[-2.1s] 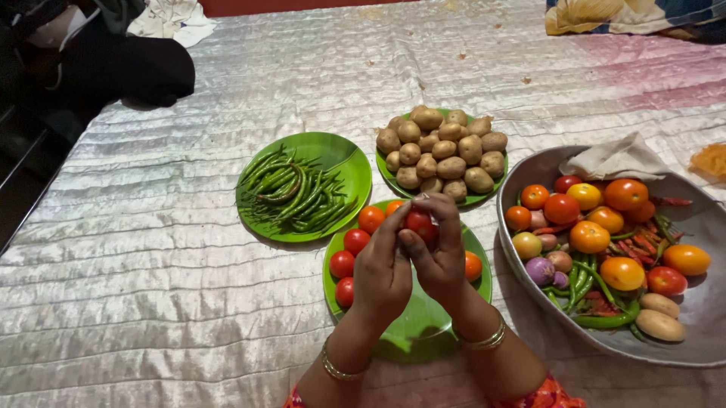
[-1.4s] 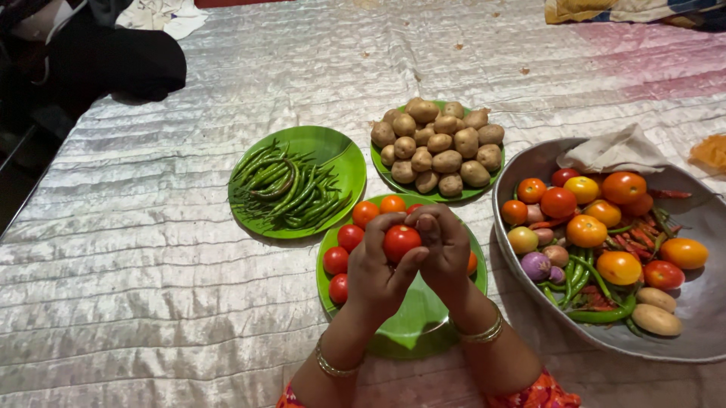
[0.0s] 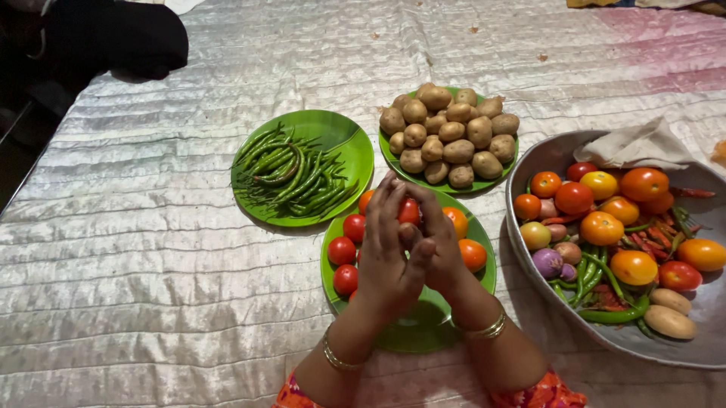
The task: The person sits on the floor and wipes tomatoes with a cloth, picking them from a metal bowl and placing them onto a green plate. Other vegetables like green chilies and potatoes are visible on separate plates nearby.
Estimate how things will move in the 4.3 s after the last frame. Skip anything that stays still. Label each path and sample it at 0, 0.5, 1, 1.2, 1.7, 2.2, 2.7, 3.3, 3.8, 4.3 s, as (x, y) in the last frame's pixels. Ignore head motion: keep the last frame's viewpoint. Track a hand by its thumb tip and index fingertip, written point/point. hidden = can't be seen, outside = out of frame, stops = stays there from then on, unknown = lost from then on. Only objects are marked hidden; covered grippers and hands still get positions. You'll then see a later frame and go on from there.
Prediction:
small red tomato: (408, 213) (413, 217) (406, 216) (425, 221) (389, 234) (410, 243) (433, 253) (386, 255) (427, 241) (367, 229)
small white wiping cloth: hidden hidden hidden hidden hidden (444, 191) (404, 223) (403, 229) (441, 222) (383, 206)
left hand: (432, 243)/(397, 186) (455, 268)/(421, 197) (450, 271)/(425, 200) (451, 271)/(427, 198) (403, 259)/(398, 210) (461, 280)/(425, 216) (458, 262)/(444, 230) (408, 285)/(402, 253) (443, 275)/(449, 237) (383, 244)/(377, 222)
right hand: (404, 225)/(404, 187) (447, 210)/(411, 195) (422, 230)/(404, 190) (435, 233)/(404, 198) (403, 229)/(389, 210) (427, 233)/(432, 192) (463, 225)/(419, 174) (450, 325)/(429, 254) (504, 249)/(483, 166) (435, 289)/(387, 210)

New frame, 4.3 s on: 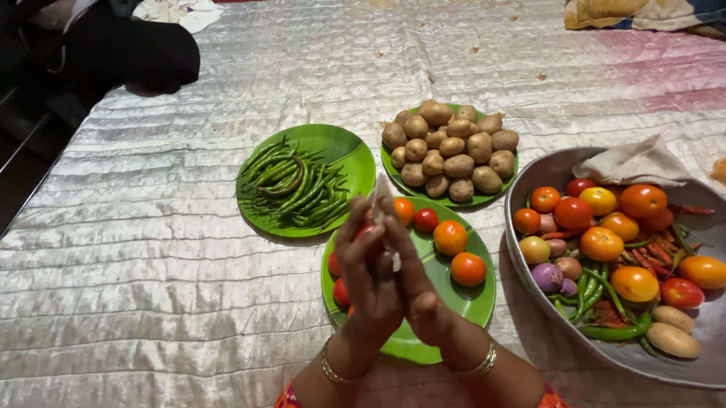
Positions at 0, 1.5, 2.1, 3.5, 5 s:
small red tomato: (368, 237) (421, 242) stops
small white wiping cloth: (383, 215) (474, 226) hidden (550, 207) hidden
large metal bowl of vegetables: (631, 264) (631, 264) (631, 264) (649, 236) (628, 241)
left hand: (384, 253)/(377, 230) (463, 270)/(466, 233) (463, 276)/(479, 266) (472, 284)/(480, 278) (465, 287)/(473, 279)
right hand: (434, 298)/(388, 219) (493, 198)/(475, 195) (527, 191)/(535, 183) (545, 213)/(562, 199) (494, 212)/(516, 197)

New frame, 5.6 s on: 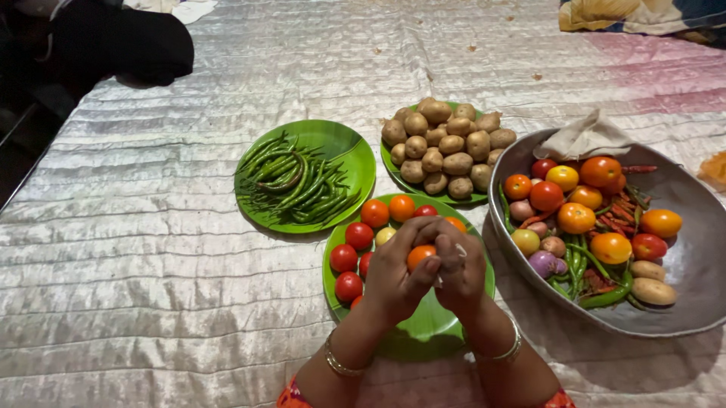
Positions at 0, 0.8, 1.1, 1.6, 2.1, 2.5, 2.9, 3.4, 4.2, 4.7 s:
small orange tomato: (422, 258) (426, 247) (433, 237) (433, 266) (439, 230) (425, 242) (432, 243) hidden hidden hidden
small white wiping cloth: (456, 254) (440, 274) (458, 270) (440, 293) (450, 251) (460, 246) (440, 258) (398, 247) (422, 261) (363, 255)
left hand: (440, 260)/(435, 218) (407, 237)/(432, 236) (417, 236)/(443, 244) (410, 244)/(424, 250) (433, 246)/(418, 238) (434, 251)/(426, 228) (431, 246)/(438, 225) (388, 236)/(400, 212) (411, 268)/(429, 249) (330, 250)/(357, 237)
right hand: (444, 239)/(421, 247) (438, 245)/(440, 230) (443, 242)/(438, 232) (408, 279)/(437, 250) (450, 241)/(434, 211) (456, 228)/(446, 224) (425, 286)/(430, 236) (404, 333)/(362, 269) (438, 240)/(441, 181) (369, 311)/(362, 243)

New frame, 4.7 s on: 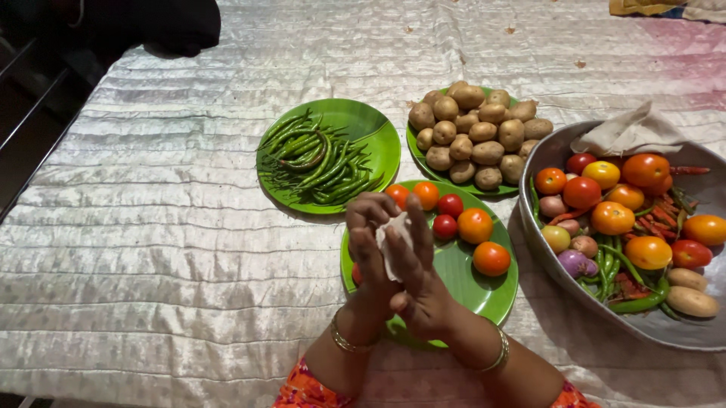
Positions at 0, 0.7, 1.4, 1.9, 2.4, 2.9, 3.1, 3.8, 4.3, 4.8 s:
small orange tomato: hidden hidden hidden (441, 257) (464, 253) (486, 249) (490, 245) (422, 241) (426, 237) (431, 232)
small white wiping cloth: (394, 241) (459, 223) (384, 246) (461, 256) (495, 256) (509, 250) (516, 249) (442, 248) (439, 249) (448, 250)
left hand: (360, 234)/(386, 222) (479, 248)/(461, 243) (357, 208)/(387, 202) (422, 221)/(457, 218) (471, 244)/(492, 223) (501, 259)/(481, 212) (510, 267)/(485, 223) (394, 241)/(442, 236) (408, 231)/(422, 238) (415, 229)/(421, 232)
right hand: (397, 297)/(392, 228) (487, 210)/(445, 189) (381, 268)/(368, 243) (445, 247)/(445, 237) (545, 251)/(504, 261) (543, 216)/(521, 253) (556, 216)/(537, 253) (419, 265)/(422, 222) (414, 252)/(417, 220) (422, 240)/(429, 237)

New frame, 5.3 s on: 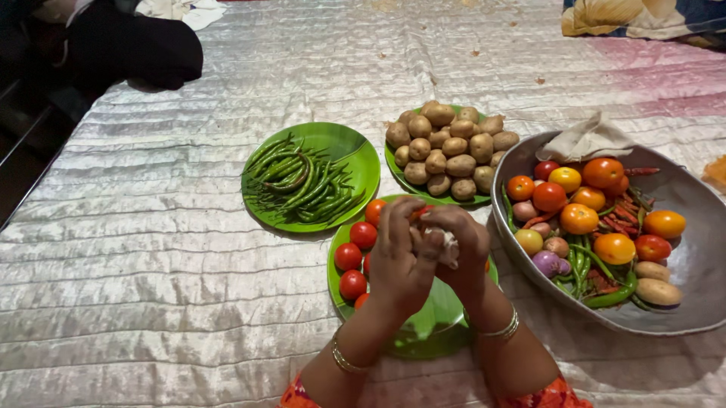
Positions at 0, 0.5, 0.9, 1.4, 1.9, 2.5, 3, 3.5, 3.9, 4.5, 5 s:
small orange tomato: (422, 218) (466, 228) (446, 230) (418, 223) (439, 237) (434, 225) (423, 215) (437, 224) (449, 231) (429, 230) (409, 225)
small white wiping cloth: (444, 246) (488, 217) (476, 210) (437, 208) (447, 207) (436, 199) (439, 206) (438, 221) (465, 211) (443, 226) (423, 229)
left hand: (438, 234)/(419, 205) (463, 251)/(445, 223) (464, 253)/(429, 216) (409, 226)/(408, 201) (432, 243)/(432, 212) (430, 234)/(423, 200) (422, 229)/(417, 193) (431, 239)/(418, 202) (448, 244)/(440, 207) (421, 246)/(427, 202) (419, 231)/(402, 207)
right hand: (412, 234)/(428, 217) (491, 213)/(458, 212) (482, 212)/(449, 213) (458, 231)/(417, 190) (485, 216)/(418, 181) (471, 199)/(410, 200) (457, 208)/(431, 177) (445, 215)/(425, 197) (478, 206)/(459, 200) (465, 220)/(432, 195) (415, 246)/(412, 196)

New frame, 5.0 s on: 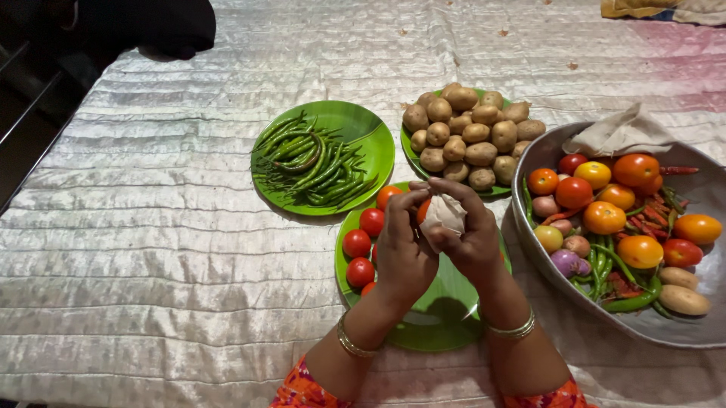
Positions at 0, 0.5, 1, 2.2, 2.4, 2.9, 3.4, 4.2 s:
small orange tomato: (429, 212) (449, 206) (473, 211) (482, 221) (475, 227) (453, 241) (454, 248) (461, 231)
small white wiping cloth: (444, 218) (465, 214) (488, 196) (500, 197) (502, 203) (484, 244) (471, 258) (490, 222)
left hand: (438, 219)/(423, 193) (443, 228)/(434, 199) (471, 240)/(457, 202) (475, 248)/(460, 208) (473, 247)/(454, 218) (434, 219)/(450, 241) (441, 224)/(462, 246) (439, 228)/(450, 252)
right hand: (434, 234)/(433, 182) (437, 220)/(451, 189) (506, 205)/(471, 190) (512, 199)/(493, 200) (502, 205)/(487, 205) (468, 254)/(468, 213) (434, 268)/(461, 218) (496, 225)/(465, 208)

